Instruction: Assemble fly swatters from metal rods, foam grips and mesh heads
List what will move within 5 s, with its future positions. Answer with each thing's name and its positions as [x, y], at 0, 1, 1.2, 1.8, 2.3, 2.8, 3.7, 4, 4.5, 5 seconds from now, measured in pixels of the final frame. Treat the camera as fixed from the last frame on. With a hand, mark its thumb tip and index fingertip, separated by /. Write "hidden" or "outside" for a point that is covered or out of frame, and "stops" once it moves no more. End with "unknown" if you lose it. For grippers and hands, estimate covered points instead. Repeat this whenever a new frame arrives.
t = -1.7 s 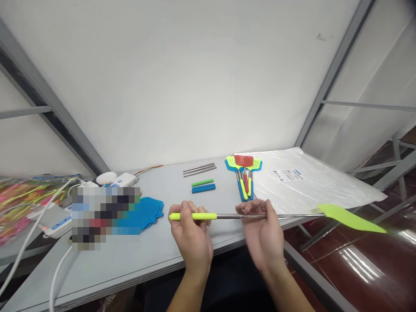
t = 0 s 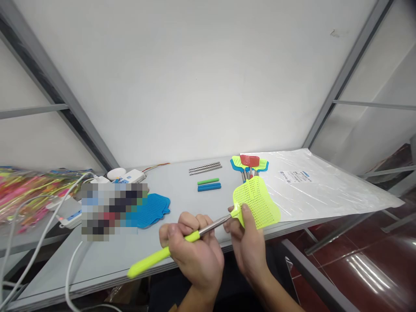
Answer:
yellow-green fly swatter: [213, 225] [252, 179] [252, 164] [245, 169] [243, 170] stops
telescopic metal rod: [205, 172] [205, 172] [205, 172] [205, 172] [205, 172] [201, 174] [208, 185] [208, 187] [203, 194] [263, 187]
blue foam grip: [209, 188] [209, 188] [209, 188] [209, 188] [209, 188] [209, 188] [209, 188] [208, 192] [194, 191] [202, 205]
left hand: [177, 220]/[183, 236] [247, 210]/[251, 202] [243, 215]/[252, 206] [194, 197]/[200, 190] [195, 198]/[202, 192] [204, 210]/[206, 199] [206, 211]/[205, 209] [206, 210]/[206, 208] [193, 193]/[200, 191] [207, 203]/[206, 209]
right hand: [248, 202]/[235, 207] [244, 203]/[237, 204] [259, 177]/[259, 172] [244, 172]/[246, 168] [244, 176]/[246, 172] [203, 178]/[204, 172] [210, 190]/[212, 190] [213, 192]/[214, 191] [195, 204]/[204, 203] [319, 167]/[277, 201]

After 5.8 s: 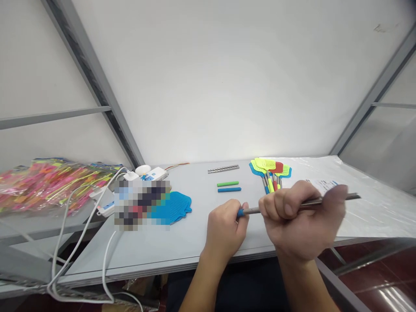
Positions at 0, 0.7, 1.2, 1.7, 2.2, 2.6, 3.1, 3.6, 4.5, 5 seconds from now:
telescopic metal rod: hidden [268, 207] [254, 213] hidden [138, 199] [126, 215] [163, 214] [235, 215] [236, 213] [230, 212]
blue foam grip: [239, 213] [245, 219] [230, 219] [227, 222] [177, 206] [167, 217] [181, 223] [220, 228] [217, 227] [213, 227]
blue mesh swatter head: [172, 208] [172, 208] [172, 208] [172, 208] [172, 208] [161, 210] [198, 179] [268, 168] [282, 181] [278, 181]
left hand: [244, 209]/[238, 224] [259, 219]/[252, 227] [213, 190]/[228, 203] [214, 193]/[227, 207] [180, 200]/[188, 201] [170, 212]/[178, 205] [187, 218]/[192, 222] [235, 224]/[233, 235] [235, 221]/[236, 232] [230, 219]/[234, 229]
right hand: [342, 184]/[293, 219] [304, 166]/[293, 194] [302, 173]/[289, 210] [280, 178]/[266, 216] [221, 167]/[204, 161] [178, 225]/[168, 220] [210, 186]/[210, 184] [265, 183]/[266, 187] [267, 192]/[269, 209] [261, 192]/[265, 206]

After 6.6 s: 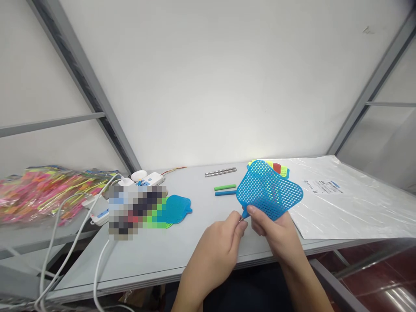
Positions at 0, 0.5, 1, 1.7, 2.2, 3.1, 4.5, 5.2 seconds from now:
telescopic metal rod: [238, 224] [256, 220] [262, 220] [300, 212] [324, 218] [322, 219] [294, 224] [265, 221]
blue foam grip: hidden hidden hidden hidden hidden hidden [211, 225] [187, 218]
blue mesh swatter head: [268, 190] [322, 176] [339, 172] outside outside hidden outside [406, 224]
left hand: [242, 224]/[239, 239] [246, 230]/[238, 247] [251, 233]/[242, 249] [246, 239]/[233, 255] [260, 239]/[247, 252] [233, 233]/[233, 248] [183, 215]/[197, 225] [172, 200]/[172, 206]
right hand: [254, 203]/[263, 214] [271, 202]/[265, 211] [270, 209]/[260, 221] [356, 182]/[335, 193] [333, 208]/[318, 216] [347, 206]/[333, 212] [324, 216]/[307, 217] [295, 213]/[280, 201]

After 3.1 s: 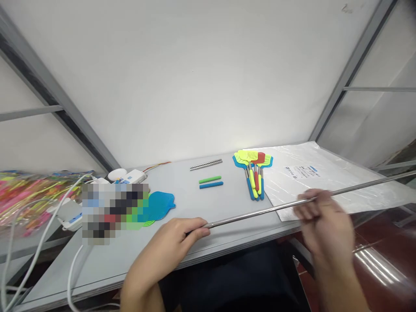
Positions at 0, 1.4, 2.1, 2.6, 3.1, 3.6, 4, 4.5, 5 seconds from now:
telescopic metal rod: [292, 205] [264, 213] [240, 212] [218, 211] [192, 204] [201, 214] [209, 208] [247, 206] [281, 157]
blue foam grip: hidden [183, 222] [163, 216] [162, 218] [143, 218] [178, 218] [186, 216] [230, 215] [283, 166]
blue mesh swatter head: hidden hidden [359, 209] [309, 197] [266, 179] [256, 203] [250, 199] [294, 183] [275, 127]
left hand: [209, 227]/[211, 240] [151, 215]/[168, 224] [146, 199]/[144, 206] [136, 207]/[141, 219] [118, 211]/[117, 221] [151, 209]/[154, 221] [158, 204]/[172, 219] [223, 208]/[225, 216] [207, 201]/[208, 194]
right hand: [315, 191]/[304, 197] [295, 201]/[280, 204] [268, 201]/[256, 191] [283, 191]/[266, 192] [279, 200]/[255, 190] [250, 202]/[249, 198] [249, 195]/[244, 197] [237, 201]/[231, 196] [278, 167]/[288, 152]

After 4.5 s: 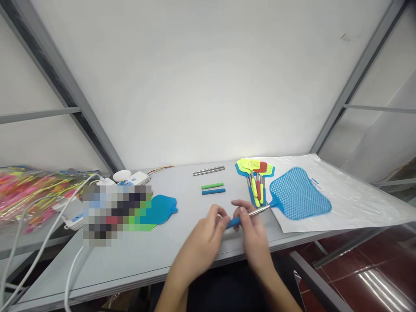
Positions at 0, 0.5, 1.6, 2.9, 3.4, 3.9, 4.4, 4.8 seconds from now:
telescopic metal rod: [252, 214] [284, 168] [258, 179] hidden hidden hidden hidden hidden
blue foam grip: [234, 222] [286, 177] [261, 185] hidden hidden hidden hidden hidden
blue mesh swatter head: [300, 193] [279, 140] [259, 165] stops
telescopic metal rod: [209, 172] [209, 172] [209, 172] [206, 164] [210, 186] [221, 186] [253, 164] [245, 168]
blue foam grip: [213, 191] [213, 191] [213, 191] [213, 191] [207, 190] [205, 200] [223, 210] [217, 212]
left hand: [228, 215]/[229, 223] [212, 207]/[212, 201] [193, 204]/[197, 203] [196, 209]/[200, 209] [197, 210]/[201, 210] [207, 206]/[213, 207] [226, 212]/[221, 225] [222, 213]/[214, 227]
right hand: [242, 208]/[235, 204] [281, 177]/[291, 163] [256, 187]/[257, 187] [203, 168]/[203, 168] [208, 193]/[211, 192] [206, 167]/[208, 180] [268, 122]/[247, 152] [265, 118]/[245, 151]

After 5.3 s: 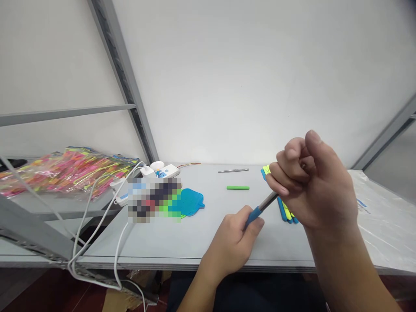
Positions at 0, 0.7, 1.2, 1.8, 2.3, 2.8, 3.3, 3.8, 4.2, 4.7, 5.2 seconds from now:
telescopic metal rod: [283, 187] [258, 203] [194, 182] [193, 174] [167, 198] [149, 196] [170, 194] [199, 199] [226, 208] [229, 212] [229, 205]
blue foam grip: [251, 218] [250, 219] [204, 203] [189, 201] [170, 223] [176, 222] [182, 221] [201, 228] [210, 233] [213, 236] hidden
blue mesh swatter head: [187, 202] [187, 202] [187, 202] [187, 202] [187, 202] [186, 204] [185, 203] [248, 168] [267, 181] [269, 185] [271, 188]
telescopic metal rod: [233, 171] [233, 171] [229, 171] [233, 183] stops
left hand: [261, 218]/[252, 234] [259, 218]/[254, 236] [209, 196]/[216, 202] [195, 191]/[195, 196] [176, 210]/[183, 218] [177, 207]/[185, 216] [187, 206]/[194, 213] [211, 214]/[217, 219] [222, 227]/[226, 218] [223, 233]/[229, 222] [223, 233]/[230, 216]
right hand: [295, 141]/[283, 161] [270, 150]/[264, 177] [226, 166]/[226, 167] [236, 183]/[235, 185] [198, 195]/[201, 190] [192, 199]/[199, 198] [190, 206]/[199, 198] [247, 176]/[248, 195] [265, 189]/[266, 207] [267, 193]/[267, 206] [263, 201]/[268, 220]

